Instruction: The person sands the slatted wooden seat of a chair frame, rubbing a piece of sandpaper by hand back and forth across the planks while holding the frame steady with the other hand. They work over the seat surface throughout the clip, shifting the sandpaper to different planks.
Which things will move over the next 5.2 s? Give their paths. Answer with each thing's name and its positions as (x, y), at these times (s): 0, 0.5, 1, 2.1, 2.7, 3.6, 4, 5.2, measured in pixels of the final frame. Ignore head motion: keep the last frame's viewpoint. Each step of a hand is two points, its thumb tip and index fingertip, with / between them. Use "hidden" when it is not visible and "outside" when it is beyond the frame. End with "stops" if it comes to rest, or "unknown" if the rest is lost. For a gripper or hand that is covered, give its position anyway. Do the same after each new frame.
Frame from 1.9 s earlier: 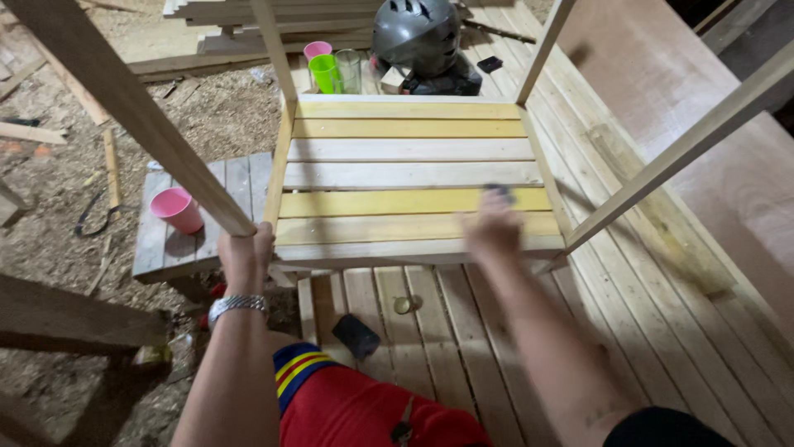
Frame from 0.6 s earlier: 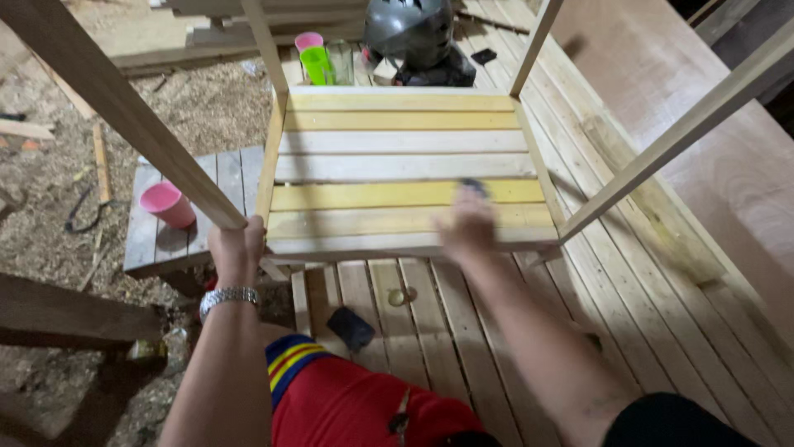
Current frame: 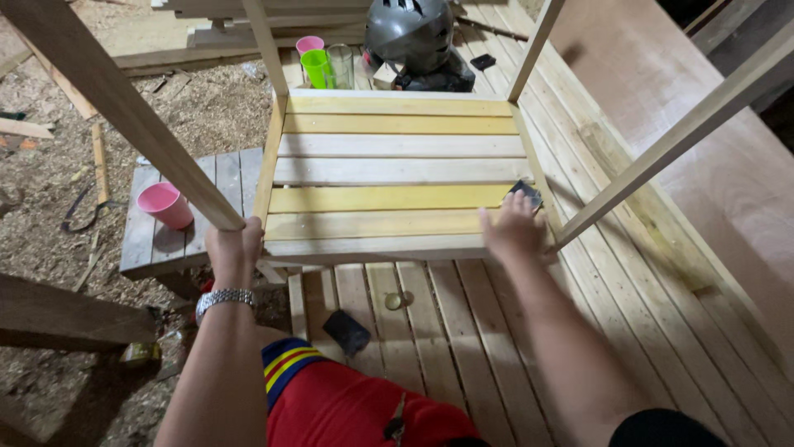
worn dark sandpaper piece with pale backing: (525, 196) (516, 184) (432, 187) (424, 180) stops
dark folded sandpaper piece: (346, 332) (346, 332) (346, 332) (346, 332) (342, 336) (366, 200) (360, 201) (321, 189)
left hand: (254, 219)/(253, 229) (253, 219)/(250, 226) (253, 219)/(250, 227) (242, 217)/(245, 228) (237, 218)/(240, 228) (235, 216)/(238, 229) (231, 214)/(233, 227) (224, 211)/(227, 219)
right hand: (485, 208)/(514, 188) (488, 198)/(507, 175) (415, 208)/(422, 194) (331, 294)/(325, 287) (328, 327)/(329, 307) (375, 186)/(384, 182) (361, 211)/(361, 196) (310, 215)/(321, 191)

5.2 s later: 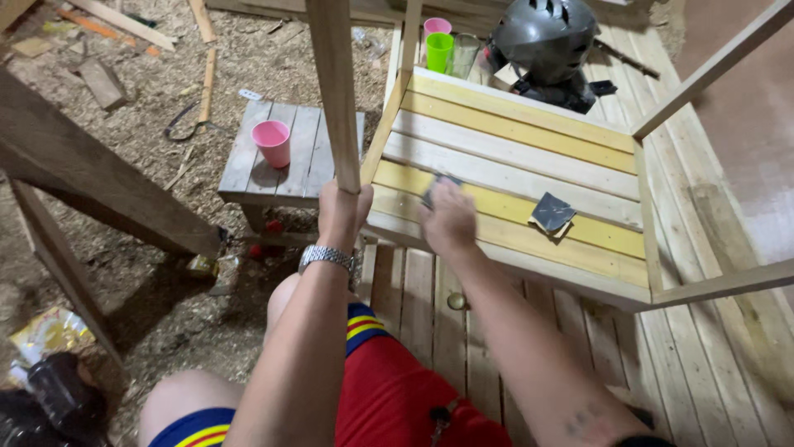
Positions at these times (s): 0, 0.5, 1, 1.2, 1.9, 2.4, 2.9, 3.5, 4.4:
dark folded sandpaper piece: (440, 187) (504, 202) (452, 194) (443, 189) (378, 165) (396, 172) (417, 175) (415, 149) (387, 145)
left hand: (365, 187)/(362, 194) (364, 187)/(361, 193) (367, 186)/(360, 190) (365, 183)/(362, 191) (365, 178)/(361, 182) (364, 173)/(360, 181) (366, 174)/(361, 183) (364, 172)/(359, 185) (360, 167)/(358, 171)
right hand: (421, 208)/(437, 189) (483, 215)/(496, 204) (441, 215)/(451, 191) (424, 206)/(439, 185) (372, 183)/(375, 158) (400, 178)/(396, 170) (425, 131)/(426, 147) (410, 150)/(417, 147) (385, 176)/(374, 162)

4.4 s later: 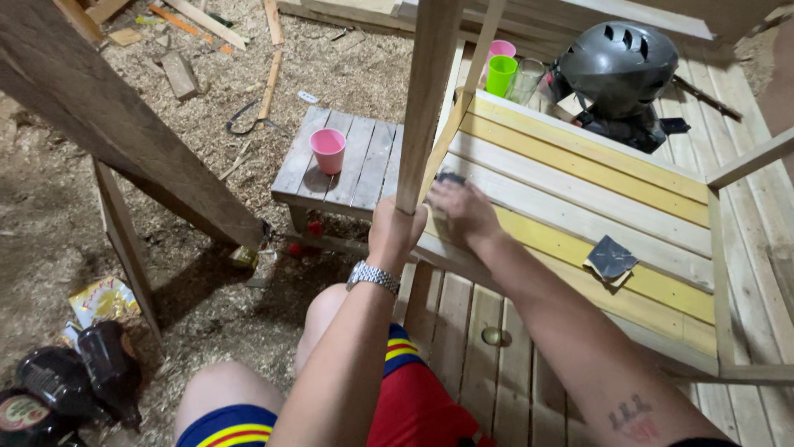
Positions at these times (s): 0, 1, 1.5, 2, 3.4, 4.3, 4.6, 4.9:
dark folded sandpaper piece: (448, 183) (452, 186) (449, 193) (464, 204) (501, 214) (491, 227) (492, 224) (499, 229)
left hand: (420, 206)/(418, 208) (422, 207)/(416, 216) (425, 208)/(418, 213) (422, 209)/(417, 218) (426, 220)/(422, 227) stops
right hand: (440, 211)/(430, 196) (442, 213)/(430, 199) (436, 215)/(430, 211) (456, 223)/(448, 213) (488, 230)/(479, 216) (499, 240)/(496, 225) (499, 236)/(493, 222) (496, 246)/(485, 231)

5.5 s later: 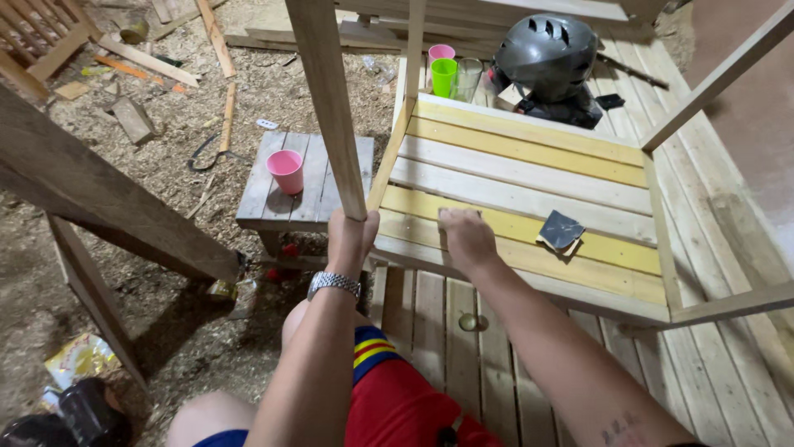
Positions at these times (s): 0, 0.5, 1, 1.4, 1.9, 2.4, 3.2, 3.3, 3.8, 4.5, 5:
dark folded sandpaper piece: (454, 214) (464, 217) (468, 222) (478, 227) (483, 227) (498, 231) (511, 225) (518, 236) (535, 241) (541, 233) (553, 233)
right hand: (447, 226)/(443, 225) (462, 239)/(453, 225) (469, 234)/(461, 224) (475, 237)/(469, 229) (482, 237)/(475, 229) (493, 239)/(488, 233) (510, 230)/(506, 225) (514, 240)/(512, 238) (533, 251)/(526, 244) (543, 238)/(535, 232) (555, 233)/(546, 232)

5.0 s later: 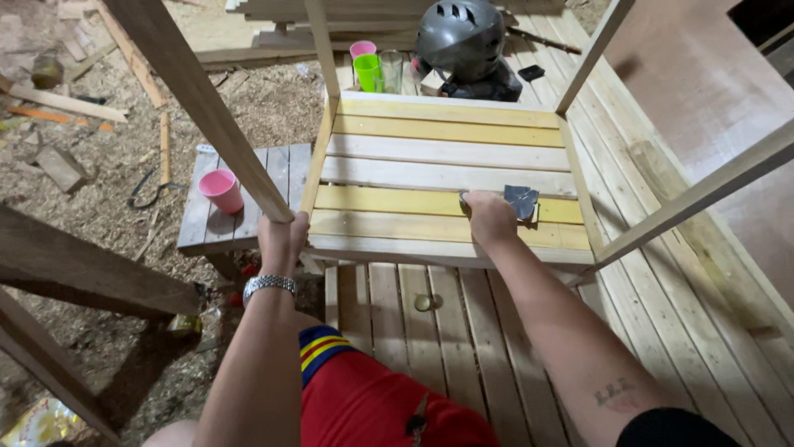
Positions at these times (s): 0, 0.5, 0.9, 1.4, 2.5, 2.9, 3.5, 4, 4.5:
dark folded sandpaper piece: (469, 199) (482, 200) (492, 200) (501, 199) (517, 209) (524, 202) (512, 188) (520, 177) (417, 170)
right hand: (469, 198)/(464, 199) (483, 201)/(477, 199) (494, 204)/(487, 203) (504, 203)/(498, 200) (526, 216)/(517, 205) (533, 205)/(524, 197) (517, 173)/(520, 164) (492, 195)/(508, 173) (390, 196)/(407, 163)

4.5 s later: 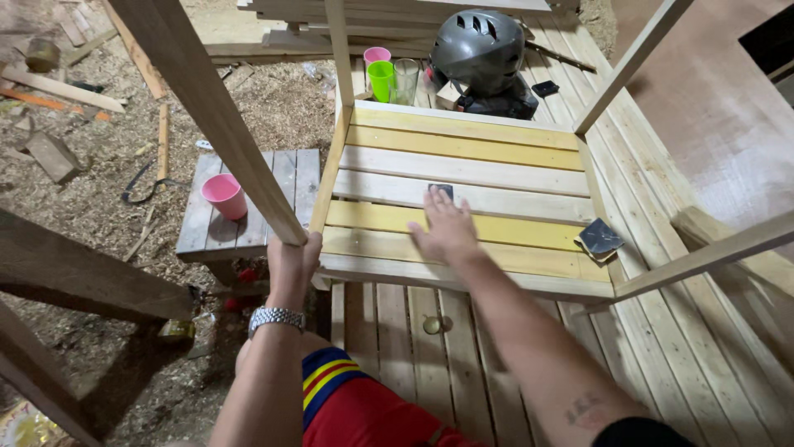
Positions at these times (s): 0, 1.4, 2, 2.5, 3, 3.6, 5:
dark folded sandpaper piece: (440, 194) (493, 196) (485, 193) (462, 191) (448, 188) (444, 199) (414, 200)
left hand: (315, 234)/(312, 245) (309, 203)/(308, 212) (307, 203)/(306, 206) (307, 206)/(307, 216) stops
right hand: (411, 220)/(429, 186) (523, 184)/(521, 166) (456, 202)/(478, 180) (436, 206)/(454, 180) (420, 205)/(441, 177) (416, 227)/(435, 194) (394, 226)/(406, 195)

